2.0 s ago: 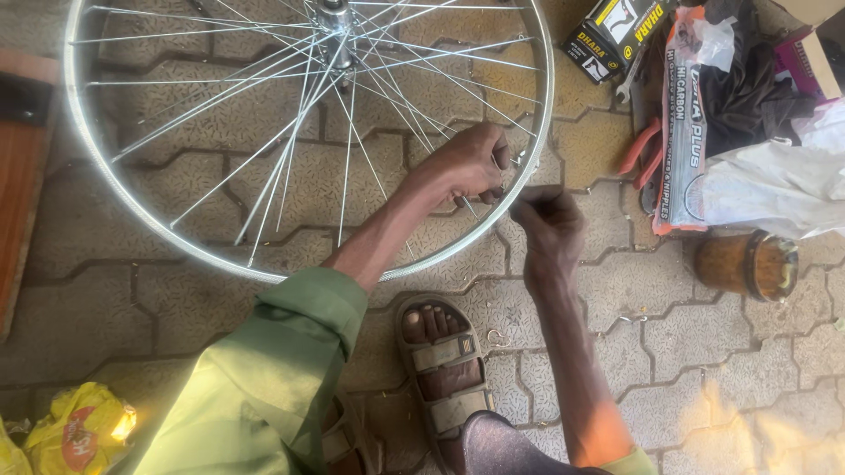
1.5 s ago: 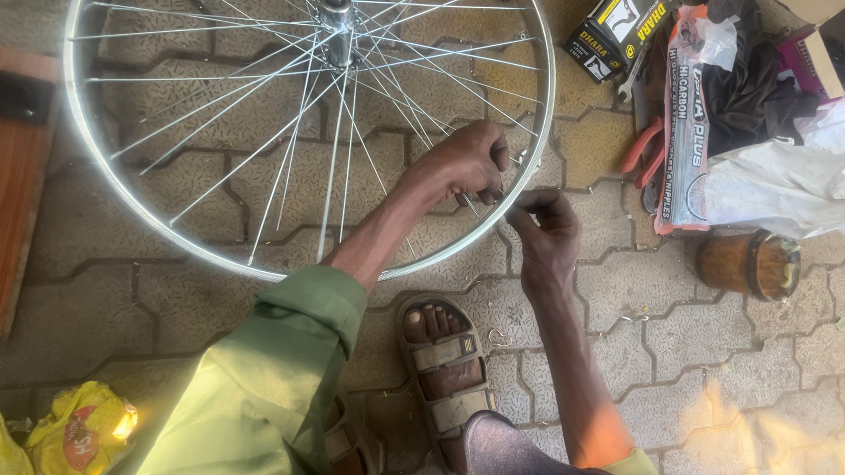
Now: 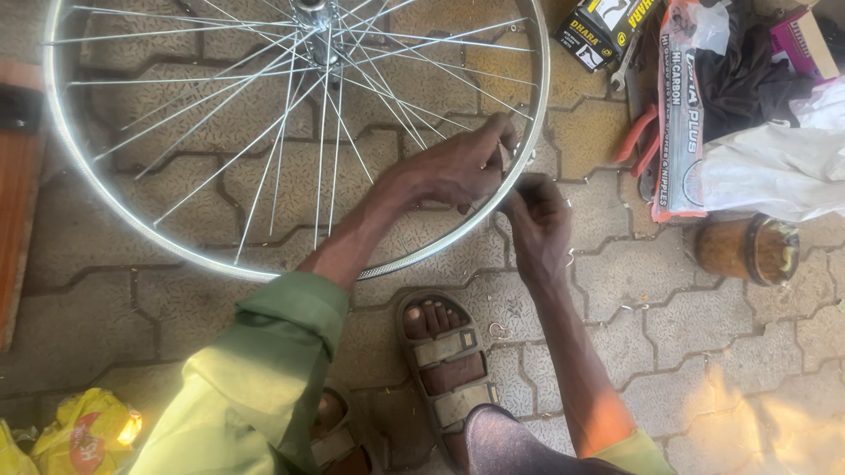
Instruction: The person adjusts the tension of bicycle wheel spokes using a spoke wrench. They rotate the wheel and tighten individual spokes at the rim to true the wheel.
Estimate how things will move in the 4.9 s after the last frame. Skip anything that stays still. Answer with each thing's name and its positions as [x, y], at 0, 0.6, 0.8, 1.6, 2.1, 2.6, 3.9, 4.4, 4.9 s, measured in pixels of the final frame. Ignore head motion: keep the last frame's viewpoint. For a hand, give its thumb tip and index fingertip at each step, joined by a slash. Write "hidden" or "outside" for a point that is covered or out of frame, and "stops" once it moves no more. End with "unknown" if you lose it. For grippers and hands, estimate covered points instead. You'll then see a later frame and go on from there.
left hand: [503, 174]/[510, 152] [495, 179]/[502, 145] [496, 173]/[499, 139] [439, 184]/[442, 152] [436, 182]/[444, 186] [474, 195]/[484, 194] [478, 182]/[477, 167] [474, 194]/[477, 195] [489, 166]/[492, 167]
right hand: [503, 194]/[509, 187] [500, 194]/[506, 187] [502, 194]/[516, 178] [528, 165]/[530, 147] [512, 173]/[526, 155] [525, 167]/[527, 157] [519, 155]/[534, 141] [542, 101]/[548, 84] [558, 150]/[554, 139]

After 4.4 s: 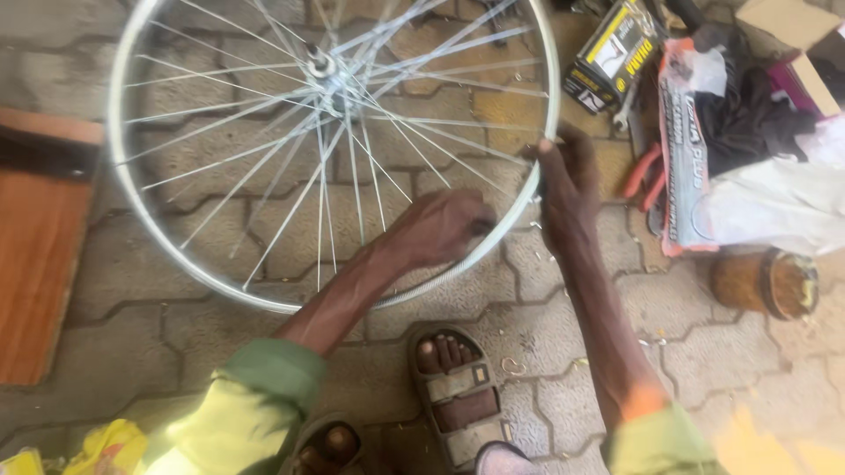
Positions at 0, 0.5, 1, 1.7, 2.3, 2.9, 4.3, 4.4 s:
left hand: [483, 231]/[487, 231] [497, 205]/[500, 205] [500, 204]/[501, 188] [493, 199]/[495, 191] [496, 198]/[495, 185] [496, 199]/[491, 185] [494, 213]/[473, 222] [493, 207]/[463, 222]
right hand: [545, 145]/[551, 128] [564, 188]/[560, 177] [545, 241]/[535, 230] [528, 220]/[529, 211] [508, 228]/[519, 226] [507, 224]/[520, 217] [491, 230]/[498, 216] [493, 230]/[498, 218]

